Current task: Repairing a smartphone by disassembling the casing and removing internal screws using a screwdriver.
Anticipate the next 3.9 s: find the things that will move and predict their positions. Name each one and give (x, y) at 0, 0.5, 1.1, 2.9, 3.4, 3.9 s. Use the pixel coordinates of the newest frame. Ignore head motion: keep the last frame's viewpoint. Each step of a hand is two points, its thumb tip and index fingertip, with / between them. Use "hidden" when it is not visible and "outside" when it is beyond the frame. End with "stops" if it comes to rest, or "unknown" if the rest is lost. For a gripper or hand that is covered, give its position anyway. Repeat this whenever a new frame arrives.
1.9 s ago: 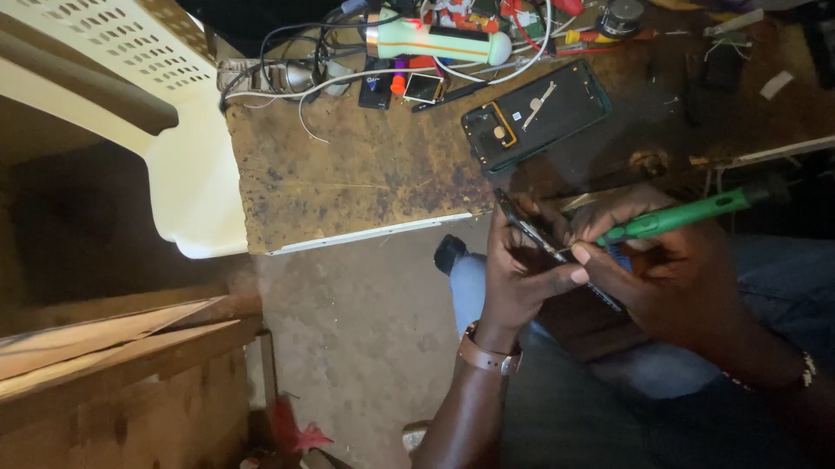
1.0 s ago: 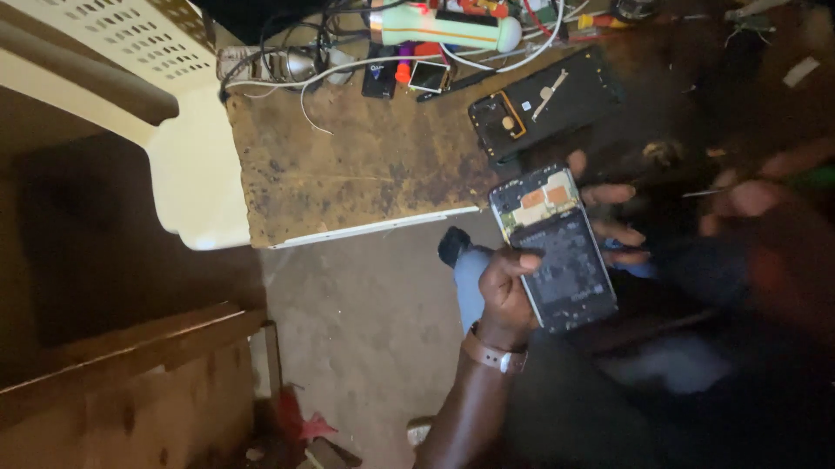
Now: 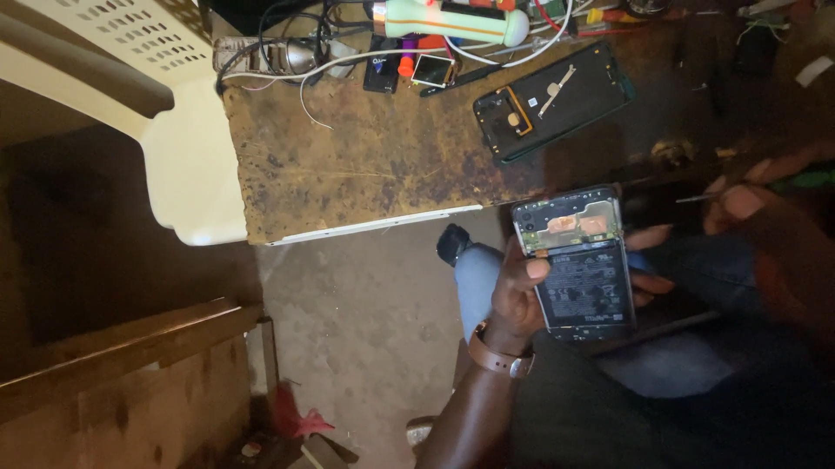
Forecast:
opened smartphone with exposed battery: (575, 264) (576, 265) (540, 231) (476, 211) (490, 215) (488, 226)
green screwdriver: (799, 181) (799, 179) (822, 133) hidden hidden hidden
left hand: (541, 269)/(622, 204) (541, 266)/(625, 210) (504, 208)/(534, 190) (433, 199)/(444, 173) (443, 202)/(463, 170) (441, 211)/(493, 177)
right hand: (737, 202)/(740, 179) (732, 203)/(717, 224) (740, 188)/(722, 201) unknown

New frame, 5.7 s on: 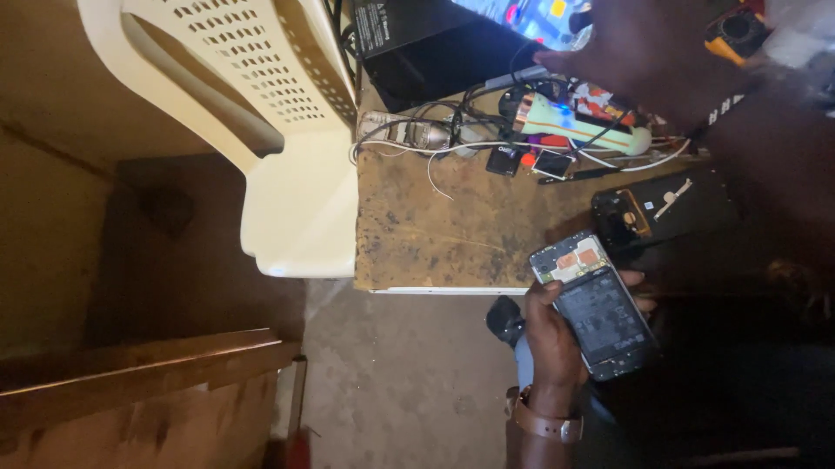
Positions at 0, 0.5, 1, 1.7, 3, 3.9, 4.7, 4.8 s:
green screwdriver: hidden hidden hidden (730, 293) hidden (682, 309) stops
left hand: (554, 284)/(611, 260) (550, 281)/(605, 251) (553, 292)/(614, 270) (546, 299)/(576, 263) (556, 302)/(588, 254) (581, 295)/(582, 239) (601, 304)/(597, 269) (603, 304)/(596, 262)

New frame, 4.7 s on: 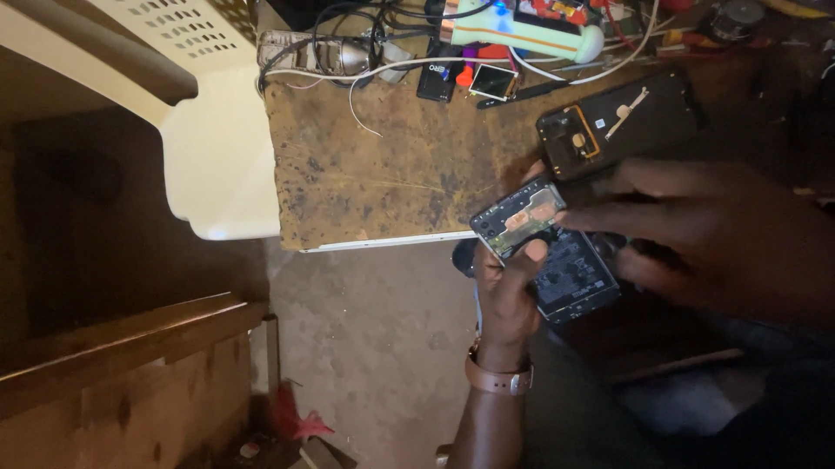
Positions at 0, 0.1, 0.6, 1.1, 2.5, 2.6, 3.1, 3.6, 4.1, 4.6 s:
opened smartphone with exposed battery: (548, 250) (548, 251) (545, 249) (547, 251) (545, 250) (545, 249) (545, 249) (546, 237) (560, 249) (481, 221)
green screwdriver: (626, 241) (626, 240) (674, 189) (670, 182) (654, 200) (653, 200) (650, 199) (639, 181) (621, 171) (643, 120)
left hand: (541, 244)/(538, 202) (542, 244)/(537, 194) (492, 237)/(526, 181) (458, 235)/(531, 163) (463, 230)/(531, 160) (462, 231)/(531, 159) (464, 230)/(530, 159) (483, 224)/(519, 190) (500, 210)/(565, 188) (391, 208)/(460, 157)
right hand: (624, 260)/(564, 222) (624, 258)/(566, 220) (713, 170)/(669, 150) (694, 192)/(666, 169) (658, 222)/(623, 180) (657, 222)/(623, 179) (652, 218)/(622, 178) (632, 208)/(611, 175) (622, 140)/(613, 138) (708, 90)/(680, 54)

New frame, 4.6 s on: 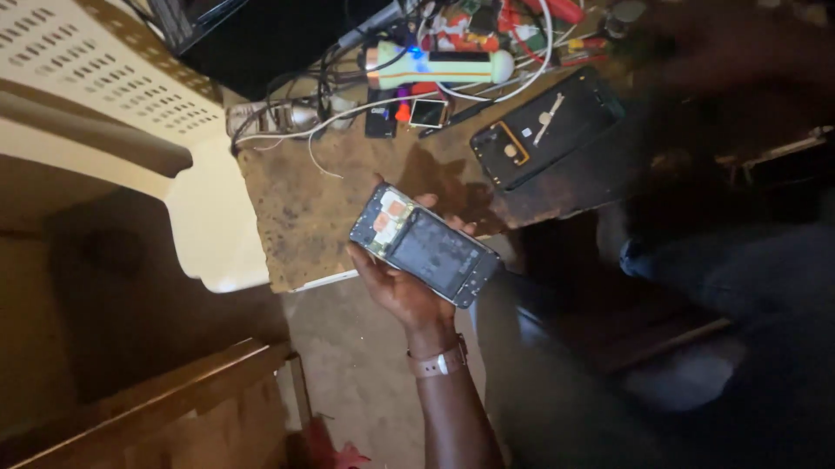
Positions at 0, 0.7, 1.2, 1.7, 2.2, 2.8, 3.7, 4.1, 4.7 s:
opened smartphone with exposed battery: (425, 245) (475, 246) stops
green screwdriver: (539, 137) (557, 74) (536, 157) (532, 161) (534, 175) (527, 201) (513, 178) stops
left hand: (345, 248)/(396, 194) (405, 229)/(457, 171) (408, 225)/(464, 172) (408, 227)/(463, 172) (409, 225)/(462, 172) (408, 225)/(461, 170) (410, 231)/(473, 189) (407, 228)/(455, 173) (413, 228)/(463, 176)
right hand: (619, 89)/(588, 62) (574, 109)/(548, 52) (524, 170)/(527, 156) (522, 172)/(523, 156) (524, 194)/(517, 172) (515, 220)/(516, 204) (506, 215)/(493, 174) (516, 201)/(494, 170) (526, 187)/(489, 160)

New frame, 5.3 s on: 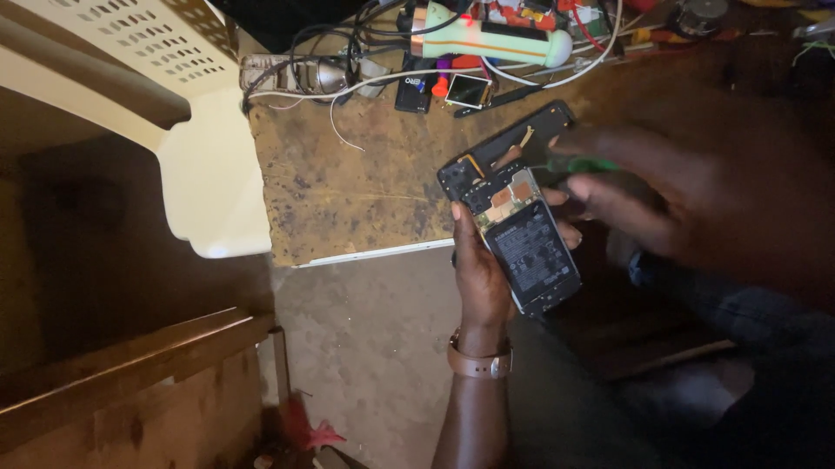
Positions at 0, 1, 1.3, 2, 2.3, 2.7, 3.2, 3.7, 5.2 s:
opened smartphone with exposed battery: (521, 241) (523, 240) (528, 239) (541, 240) (532, 238) (538, 239) stops
green screwdriver: (584, 165) (587, 156) (584, 161) (600, 161) (607, 160) (604, 166) (582, 184) (581, 184) (591, 170)
left hand: (454, 208)/(512, 156) (455, 207)/(515, 170) (456, 206)/(520, 157) (457, 206)/(549, 175) (458, 203)/(513, 141) (464, 201)/(524, 141) (473, 200)/(520, 146) (473, 201)/(520, 148) (475, 204)/(519, 155)
right hand: (582, 181)/(560, 141) (604, 181)/(568, 149) (595, 175)/(575, 150) (601, 178)/(580, 149) (601, 180)/(583, 145) (593, 182)/(570, 149) (575, 208)/(564, 167) (589, 205)/(548, 183) (574, 207)/(578, 165)

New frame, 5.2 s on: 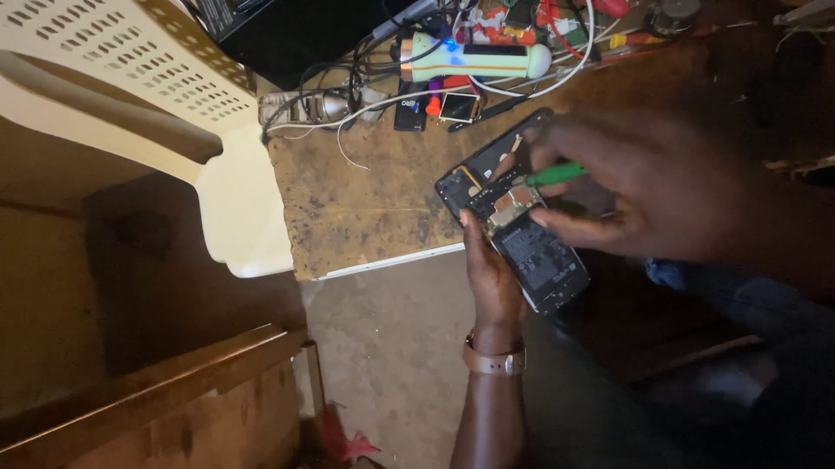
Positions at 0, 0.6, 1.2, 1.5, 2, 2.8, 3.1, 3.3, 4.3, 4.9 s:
green screwdriver: (557, 175) (533, 188) (556, 178) (558, 179) (565, 176) (540, 178) (556, 173) (565, 170) (569, 163) (552, 161)
left hand: (462, 213)/(504, 164) (458, 214)/(504, 160) (464, 211)/(513, 158) (465, 214)/(512, 178) (461, 212)/(507, 162) (472, 208)/(531, 167) (475, 210)/(518, 180) (470, 207)/(549, 181) (453, 213)/(502, 153) (445, 215)/(530, 174)
right hand: (545, 209)/(546, 171) (549, 194)/(531, 176) (546, 198)/(531, 172) (552, 207)/(516, 171) (548, 197)/(541, 168) (554, 183)/(536, 154) (540, 195)/(517, 164) (567, 188)/(534, 163) (565, 187)/(533, 141) (565, 183)/(539, 153)

